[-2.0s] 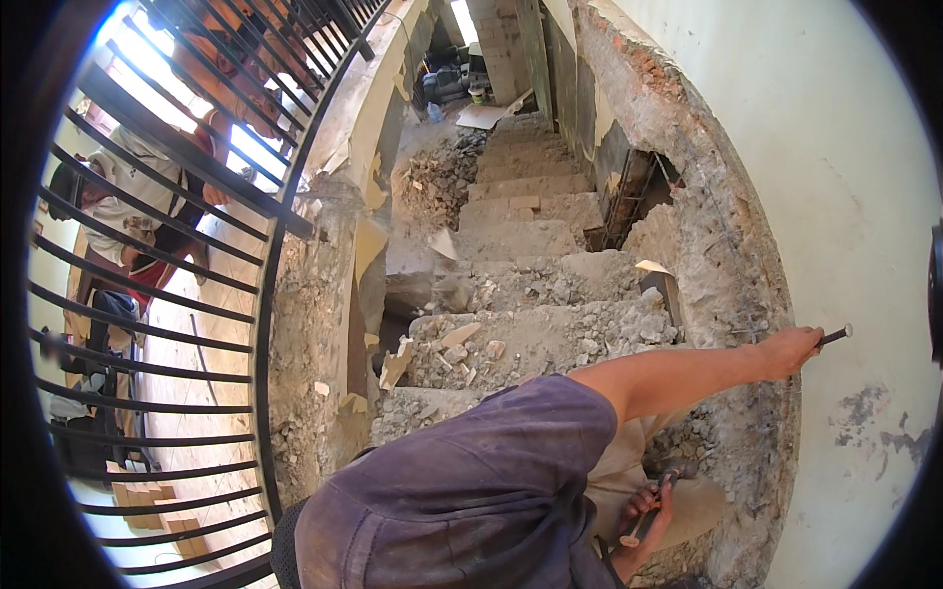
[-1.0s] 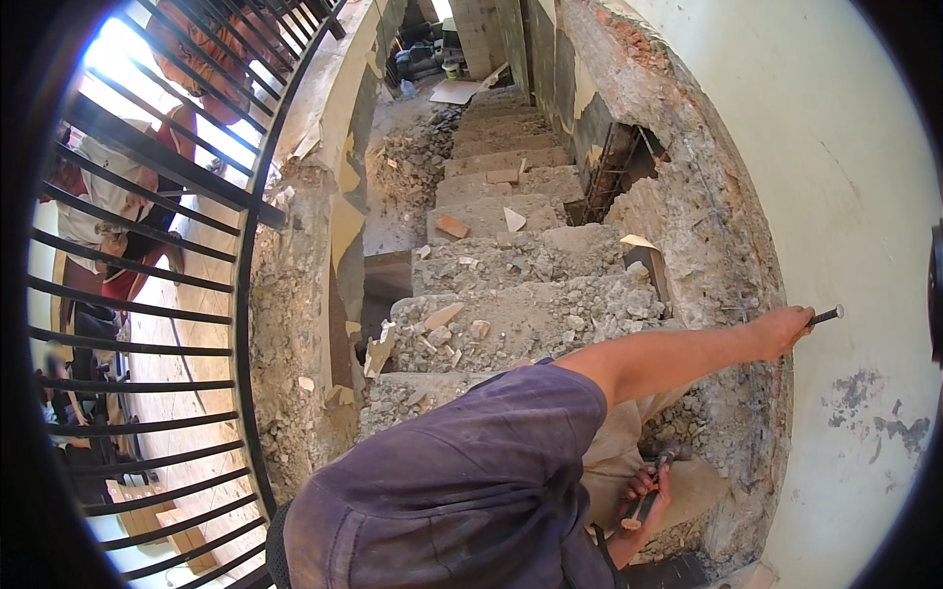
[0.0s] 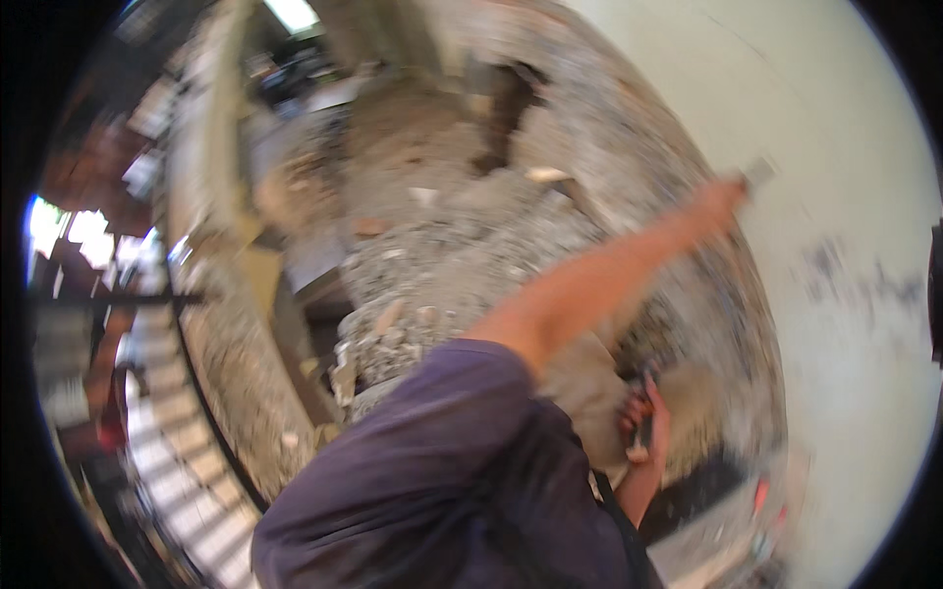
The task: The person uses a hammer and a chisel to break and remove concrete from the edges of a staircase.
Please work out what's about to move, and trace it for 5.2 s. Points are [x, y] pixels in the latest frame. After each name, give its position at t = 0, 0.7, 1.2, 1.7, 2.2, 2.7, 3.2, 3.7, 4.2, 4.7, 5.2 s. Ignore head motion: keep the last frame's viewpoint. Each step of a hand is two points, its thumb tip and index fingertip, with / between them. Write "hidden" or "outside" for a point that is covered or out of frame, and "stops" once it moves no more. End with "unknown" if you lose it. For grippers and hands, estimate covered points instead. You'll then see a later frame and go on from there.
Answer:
long steel chisel: [744, 183] [756, 191] [750, 266] [750, 277] [744, 291] [741, 296] [738, 299] [735, 289] [737, 279] [721, 282] [723, 283]
hammer with black and orange handle: [642, 415] [682, 429] [712, 446] [735, 470] [743, 409] [748, 439] [749, 463] [762, 510] [700, 427] [685, 422] [685, 427]
left hand: [739, 201]/[739, 197] [748, 207]/[753, 203] [763, 287]/[771, 281] [751, 298]/[768, 294] [742, 311]/[766, 308] [739, 315]/[760, 314] [735, 317]/[755, 317] [751, 315]/[754, 311] [743, 309]/[753, 302] [730, 323]/[745, 316] [733, 323]/[743, 317]
right hand: [653, 384]/[646, 398] [676, 422]/[675, 417] [709, 438]/[701, 436] [731, 463]/[720, 459] [746, 404]/[728, 412] [754, 428]/[738, 437] [762, 456]/[747, 456] [782, 486]/[770, 486] [702, 412]/[689, 424] [682, 410]/[663, 409] [683, 410]/[665, 425]

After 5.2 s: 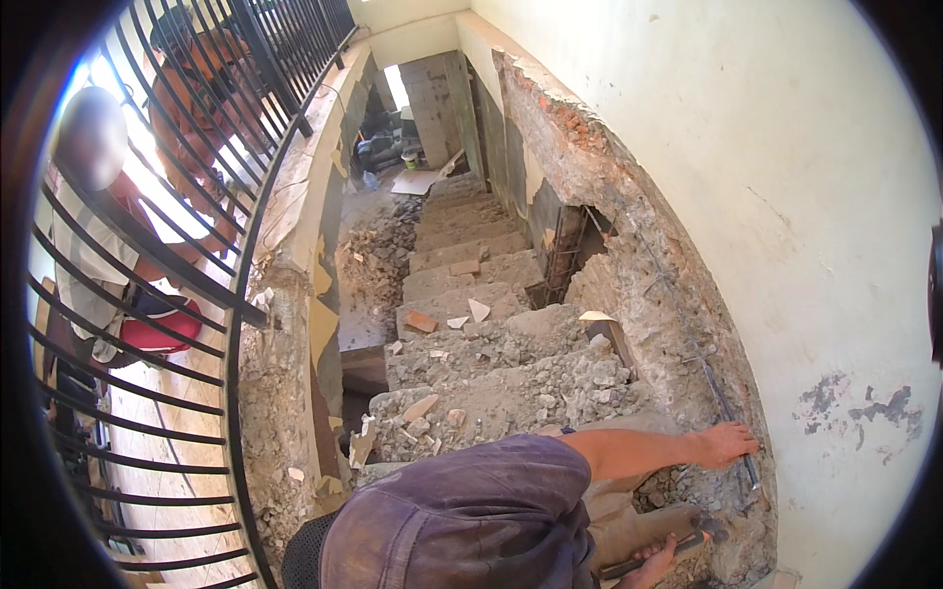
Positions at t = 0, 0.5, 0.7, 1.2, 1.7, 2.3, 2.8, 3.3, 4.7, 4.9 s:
hammer with black and orange handle: [675, 548] [676, 547] [674, 546] [671, 546] [670, 549] [665, 551] [665, 551] [663, 554] outside outside
left hand: [735, 458]/[745, 452] [735, 460]/[745, 453] [735, 459]/[746, 452] [736, 459]/[747, 452] [736, 458]/[745, 451] [736, 458]/[745, 451] [741, 450]/[748, 442] [764, 480]/[750, 467] stops
right hand: [676, 534]/[657, 544] [677, 535]/[662, 547] [677, 534]/[662, 548] [677, 533]/[663, 543] [674, 536]/[664, 542] [674, 536]/[664, 543] [670, 537]/[662, 543] [664, 544]/[654, 554] [741, 583]/outside outside

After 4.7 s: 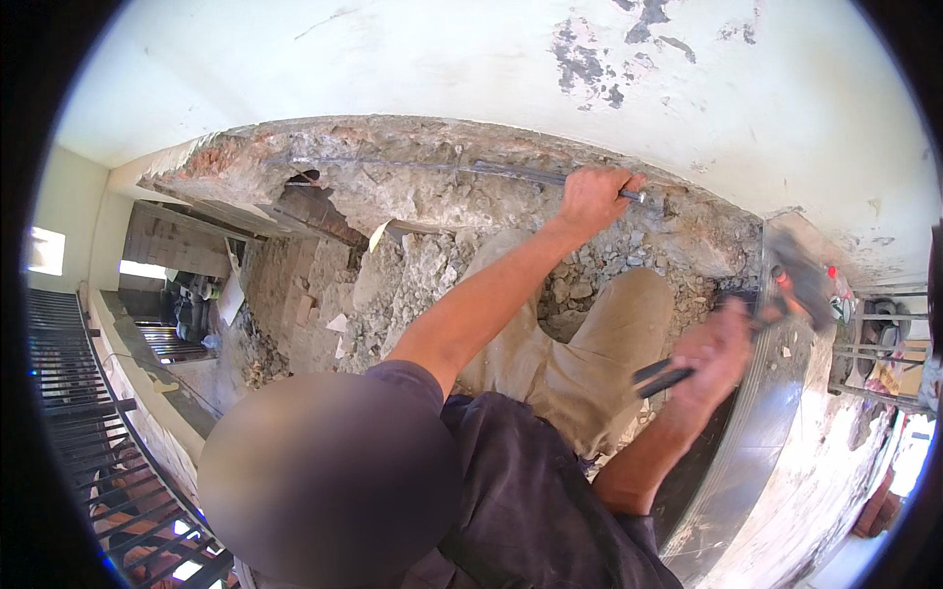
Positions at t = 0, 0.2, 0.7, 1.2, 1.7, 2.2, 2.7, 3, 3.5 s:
long steel chisel: [566, 178] [570, 178] [570, 179] [568, 179] [558, 179] [560, 180] [550, 184] [533, 162] [596, 193]
hammer with black and orange handle: [737, 334] [776, 351] [830, 386] [821, 382] [748, 344] [687, 312] [653, 301] [702, 365] [645, 435]
left hand: [640, 184]/[619, 192] [642, 182]/[624, 187] [642, 182]/[620, 191] [634, 183]/[616, 190] [618, 192]/[614, 187] [618, 197]/[611, 192] [605, 192]/[599, 183] [558, 143]/[553, 137] [637, 203]/[648, 191]
right hand: [736, 307]/[720, 335] [784, 314]/[761, 338] [820, 337]/[803, 358] [824, 345]/[811, 371] [751, 322]/[742, 339] [677, 296]/[677, 315] [641, 283]/[645, 305] [689, 354]/[690, 374] [634, 431]/[635, 437]

